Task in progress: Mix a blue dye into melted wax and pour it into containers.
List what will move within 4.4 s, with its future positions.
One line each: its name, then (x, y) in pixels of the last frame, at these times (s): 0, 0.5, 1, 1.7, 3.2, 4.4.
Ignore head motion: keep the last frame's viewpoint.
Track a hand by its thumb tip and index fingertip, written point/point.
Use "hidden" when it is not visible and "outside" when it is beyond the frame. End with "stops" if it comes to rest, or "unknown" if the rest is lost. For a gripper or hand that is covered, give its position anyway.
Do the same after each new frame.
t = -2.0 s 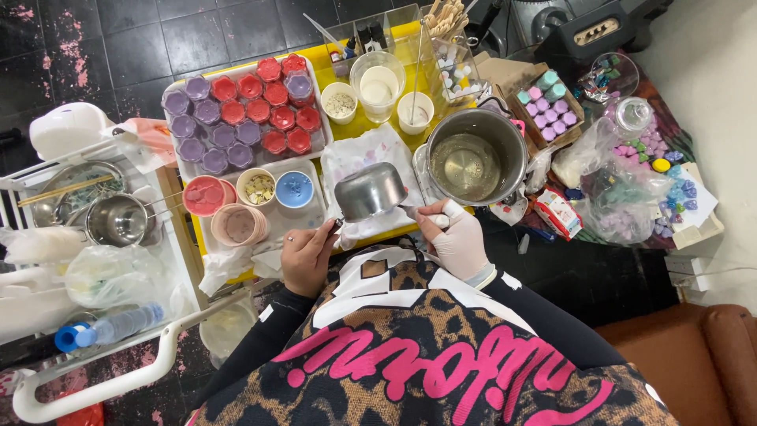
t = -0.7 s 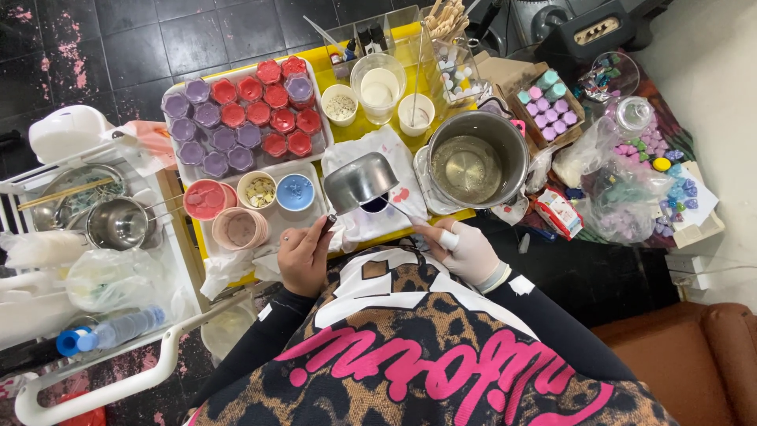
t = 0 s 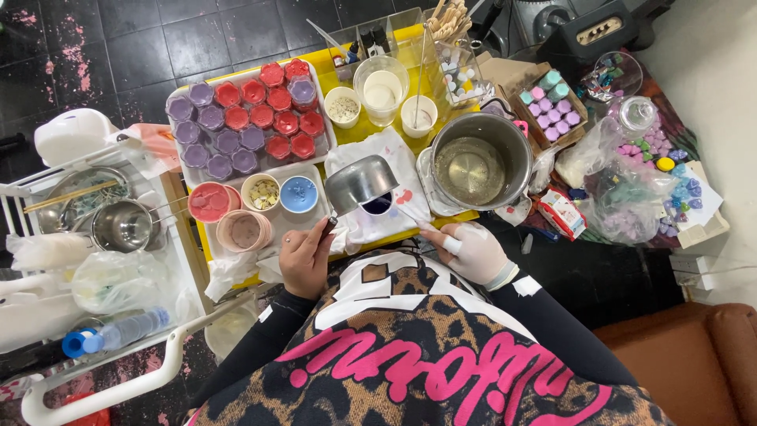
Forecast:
small steel saucepan with wooden handle: (361, 183) (360, 178) (359, 160) (459, 160) (460, 172) (473, 164)
metal spoon with pale pink handle: (414, 219) (420, 218) (480, 215) (578, 191) (500, 170) (493, 169)
left hand: (331, 235)/(325, 219) (332, 233)/(325, 216) (320, 217)/(325, 203) (402, 183)/(404, 185) (398, 199)/(383, 169) (366, 224)/(358, 201)
right hand: (439, 247)/(421, 231) (437, 246)/(430, 226) (517, 232)/(512, 226) (622, 218)/(623, 207) (525, 169)/(529, 159) (509, 171)/(523, 154)

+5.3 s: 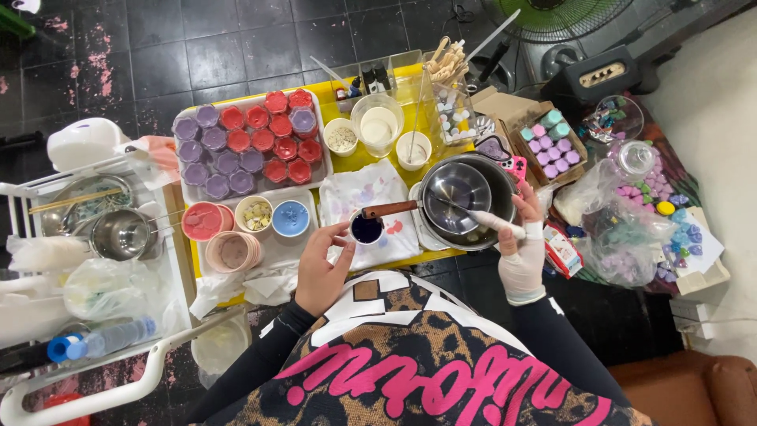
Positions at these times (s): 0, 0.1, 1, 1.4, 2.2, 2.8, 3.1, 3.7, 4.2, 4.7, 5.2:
paper cup of yellow wax pieces: (253, 214) (253, 214) (253, 214) (253, 214) (253, 214) (253, 214) (253, 214) (252, 208) (288, 176) hidden hidden
stack of pink-stained paper cups: (237, 251) (237, 251) (237, 251) (237, 251) (237, 251) (225, 253) (218, 262) stops
pink-stained paper cup: (228, 252) (228, 252) (228, 252) (228, 252) (228, 252) (219, 250) (209, 263) (206, 269) stops
left hand: (353, 247)/(347, 223) (356, 247)/(352, 223) (357, 248)/(352, 225) (353, 249)/(350, 227) (267, 263)/(239, 252) (263, 262)/(194, 251) (259, 266)/(195, 257) (259, 267)/(204, 258) stops
right hand: (501, 228)/(501, 205) (502, 232)/(512, 198) (483, 242)/(529, 205) (469, 245)/(523, 205) (474, 272)/(529, 267) (354, 276)/(359, 269) (285, 259)/(281, 241) (263, 227)/(238, 186) (288, 195)/(279, 150) (335, 114)/(339, 96) (348, 122)/(351, 86)

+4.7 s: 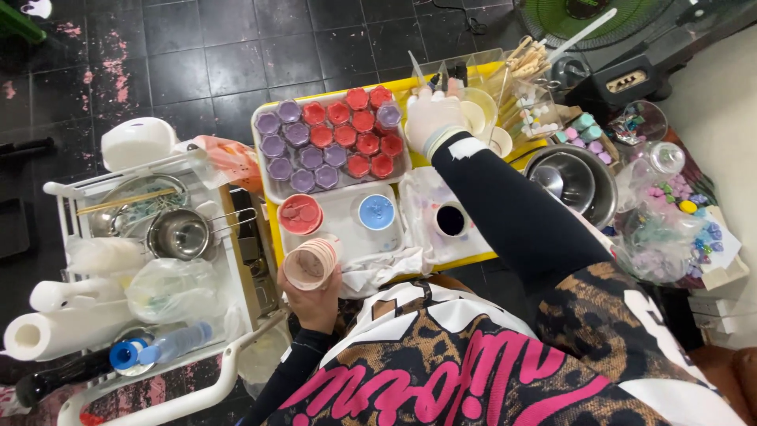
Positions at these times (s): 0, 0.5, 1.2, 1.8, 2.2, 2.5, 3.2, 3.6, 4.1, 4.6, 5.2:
paper cup of dark blue wax: (450, 220) (450, 220) (447, 225) (445, 228) (420, 228) (381, 217) (382, 218) (374, 219) (343, 217) (343, 208) (343, 208)
stack of pink-stained paper cups: (313, 262) (316, 262) (312, 260) (312, 262) (313, 264) (315, 266) (316, 268) (317, 271) (319, 273) (312, 271) (379, 261)
pink-stained paper cup: (305, 267) (307, 268) (302, 267) (302, 268) (303, 269) (307, 271) (308, 274) (310, 275) (313, 278) (311, 272) (394, 264)
left hand: (339, 270)/(286, 259) (340, 272)/(288, 259) (335, 270)/(282, 257) (336, 272)/(284, 259) (336, 271)/(285, 259) (339, 273)/(287, 262) (341, 277)/(290, 263) (342, 279)/(291, 265) (343, 281)/(292, 268) (336, 277)/(286, 266) (388, 280)/(378, 250)
right hand: (415, 117)/(418, 100) (419, 126)/(422, 92) (418, 224)/(414, 200) (452, 250)/(436, 214) (419, 250)/(407, 209) (385, 238)/(367, 197) (386, 246)/(392, 180) (379, 244)/(381, 188) (351, 243)/(348, 184) (359, 244)/(360, 183) (398, 296)/(387, 232)

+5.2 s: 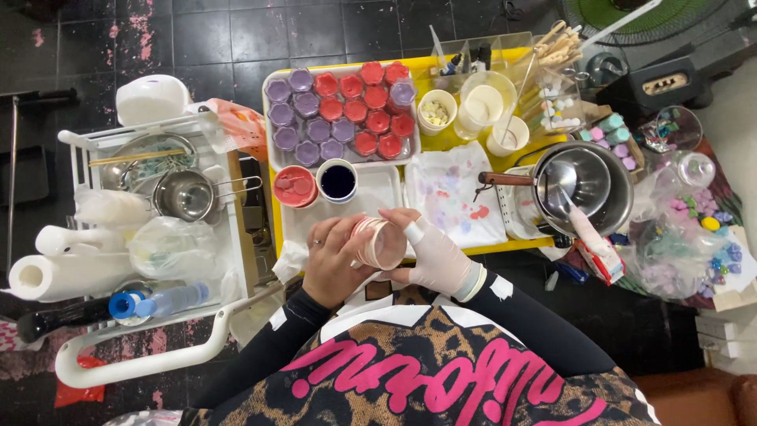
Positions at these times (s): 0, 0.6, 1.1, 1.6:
stack of pink-stained paper cups: (371, 241) (366, 243) (373, 251) (386, 260)
pink-stained paper cup: (386, 245) (424, 212) (402, 242) (410, 245)
left hand: (379, 261)/(370, 229) (382, 260)/(353, 225) (390, 273)/(367, 225) (405, 280)/(387, 231)
right hand: (387, 278)/(381, 212) (421, 240)/(432, 184) (393, 278)/(395, 214) (399, 277)/(405, 214)

